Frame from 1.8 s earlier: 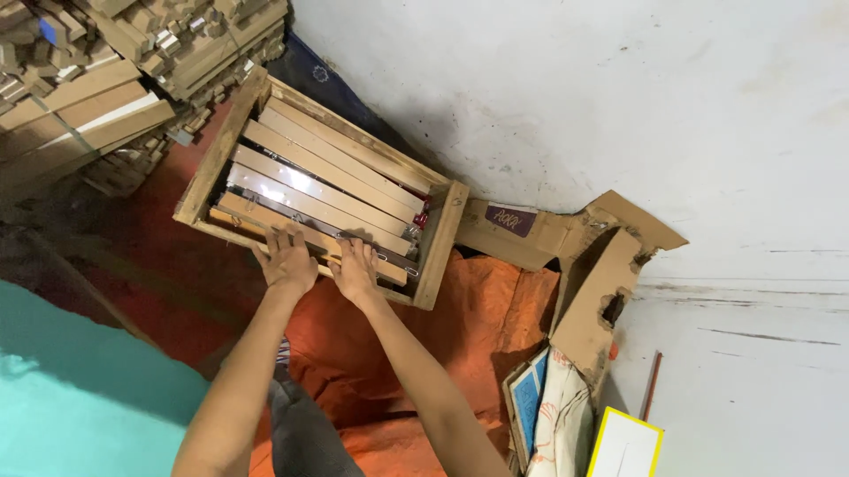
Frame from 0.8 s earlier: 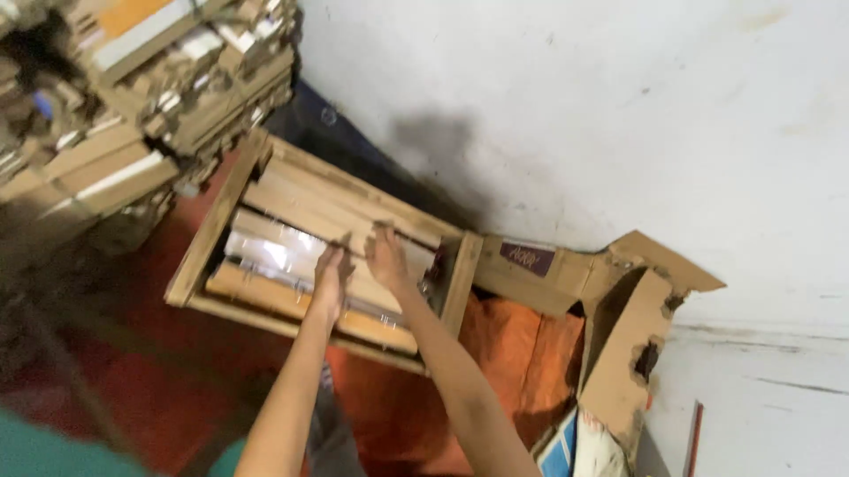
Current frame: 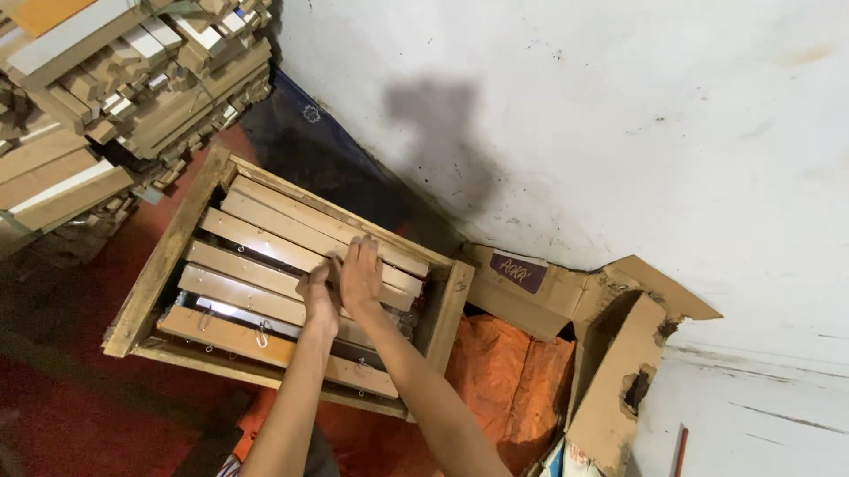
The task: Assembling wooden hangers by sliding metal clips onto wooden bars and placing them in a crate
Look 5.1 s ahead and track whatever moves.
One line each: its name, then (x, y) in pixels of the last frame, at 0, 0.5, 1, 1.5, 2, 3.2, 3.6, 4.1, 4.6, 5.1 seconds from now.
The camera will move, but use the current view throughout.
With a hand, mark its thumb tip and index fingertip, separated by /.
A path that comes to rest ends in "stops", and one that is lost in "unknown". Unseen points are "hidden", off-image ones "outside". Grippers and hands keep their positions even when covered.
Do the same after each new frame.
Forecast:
bundle of beige wooden hook bars: (316, 246) (310, 243) (311, 239) (315, 239) (325, 243) (311, 258) (300, 286) (295, 292) (296, 289) (311, 276)
left hand: (330, 261)/(312, 269) (315, 237)/(315, 247) (324, 233)/(319, 242) (339, 237)/(335, 238) (338, 244)/(344, 247) (347, 270)/(339, 282) (346, 285)/(338, 295) (341, 298)/(309, 318) (371, 289)/(360, 296) (350, 302)/(318, 311)
right hand: (332, 259)/(355, 241) (339, 248)/(360, 232) (340, 245)/(358, 231) (347, 247)/(360, 236) (357, 253)/(369, 238) (351, 250)/(354, 260) (323, 273)/(337, 270) (301, 282)/(321, 280) (309, 268)/(321, 278) (333, 253)/(347, 269)

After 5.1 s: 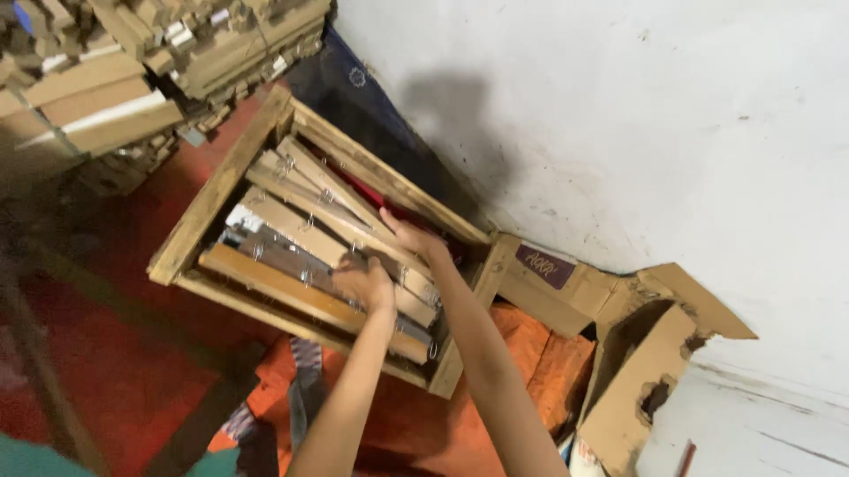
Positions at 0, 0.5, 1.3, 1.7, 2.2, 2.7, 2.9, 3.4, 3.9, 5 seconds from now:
bundle of beige wooden hook bars: (348, 228) (341, 237) (351, 232) (367, 234) (373, 247) outside hidden hidden hidden hidden
left hand: (380, 261)/(347, 265) (366, 250)/(364, 257) (381, 268)/(360, 268) (399, 274)/(368, 265) (417, 299)/(363, 268) unknown
right hand: (376, 205)/(383, 226) (367, 216)/(382, 231) (386, 238)/(368, 255) (392, 252)/(380, 250) (405, 284)/(398, 238) outside unknown

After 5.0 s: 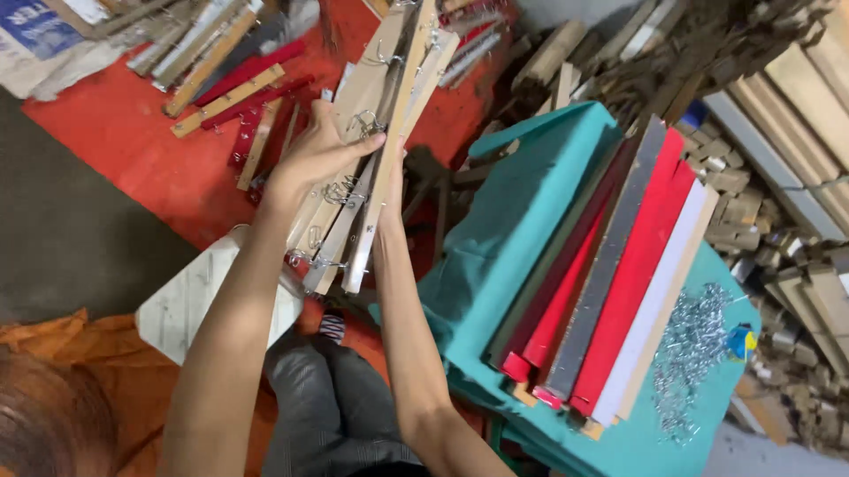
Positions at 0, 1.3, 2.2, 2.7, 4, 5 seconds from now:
bundle of beige wooden hook bars: (371, 148) (349, 167) (338, 155) (324, 148) (303, 117) hidden
left hand: (384, 136)/(334, 112) (344, 171)/(336, 166) (324, 166)/(316, 164) (326, 172)/(314, 151) (319, 166)/(313, 159) outside
right hand: (392, 114)/(371, 115) (354, 162)/(355, 167) (333, 174)/(355, 184) (324, 176)/(327, 170) (343, 174)/(333, 169) outside

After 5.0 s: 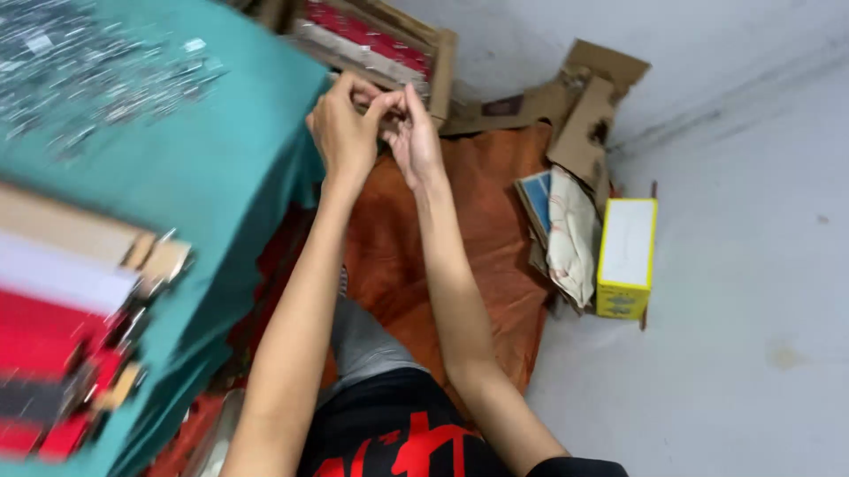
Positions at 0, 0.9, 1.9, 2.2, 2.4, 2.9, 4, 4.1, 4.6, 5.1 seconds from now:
bundle of orange and brown wooden hook bars: hidden (331, 73) (333, 75) (336, 78) (338, 76) (339, 82) (336, 77) (336, 70) (339, 66) (341, 53)
left hand: (386, 93)/(378, 101) (348, 77)/(334, 95) (370, 57)/(359, 89) (350, 84)/(358, 101) (353, 57)/(369, 90) (343, 92)/(360, 106) (343, 85)/(350, 96) (333, 65)/(342, 87) (336, 37)/(342, 67) (333, 18)/(340, 57)
right hand: (410, 87)/(393, 105) (379, 56)/(381, 67) (372, 52)/(373, 65) (370, 44)/(371, 55) (369, 52)/(372, 65) (374, 39)/(379, 59) (372, 43)/(375, 61) (367, 35)/(370, 58) (356, 39)/(365, 53) (355, 12)/(365, 41)

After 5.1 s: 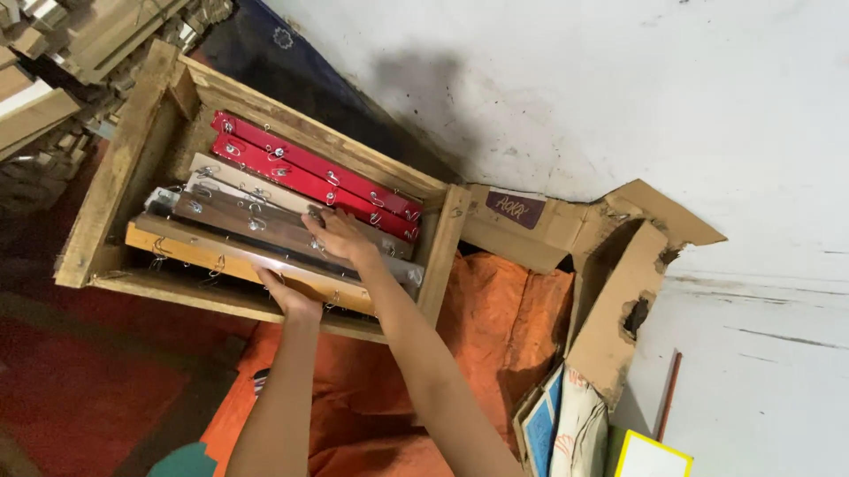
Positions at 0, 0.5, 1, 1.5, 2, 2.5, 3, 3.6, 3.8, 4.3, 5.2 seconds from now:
bundle of orange and brown wooden hook bars: (272, 254) (271, 251) (266, 251) (270, 243) (262, 208) (280, 215) outside hidden hidden hidden outside
left hand: (247, 248)/(269, 260) (254, 260)/(287, 249) (292, 248)/(296, 257) (306, 252)/(307, 258) (312, 220)/(301, 226) (326, 215)/(299, 206) outside unknown
right hand: (300, 212)/(320, 223) (290, 215)/(316, 232) (298, 248)/(319, 249) (300, 228)/(326, 217) (300, 203)/(328, 190) (320, 207)/(352, 189) outside/(304, 406) unknown

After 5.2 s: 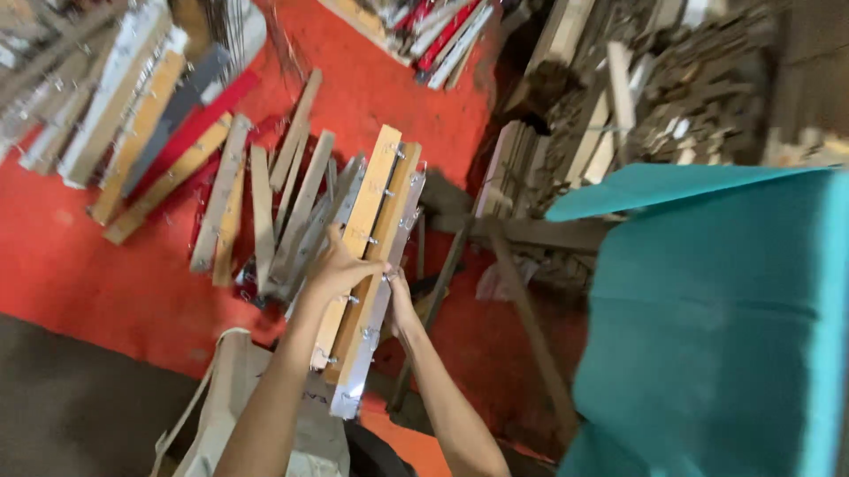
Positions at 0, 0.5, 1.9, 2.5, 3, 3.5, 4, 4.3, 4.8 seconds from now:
bundle of orange and brown wooden hook bars: (369, 265) (334, 243) (246, 202) (246, 202) (246, 202) hidden hidden hidden hidden
left hand: (390, 269)/(341, 228) (333, 270)/(304, 219) (282, 233)/(277, 216) (293, 238)/(271, 214) (441, 351)/(437, 323) outside outside outside outside
right hand: (388, 267)/(400, 269) (346, 246)/(369, 246) (302, 230)/(310, 212) (303, 215)/(302, 205) (456, 310)/(445, 287) outside outside outside outside

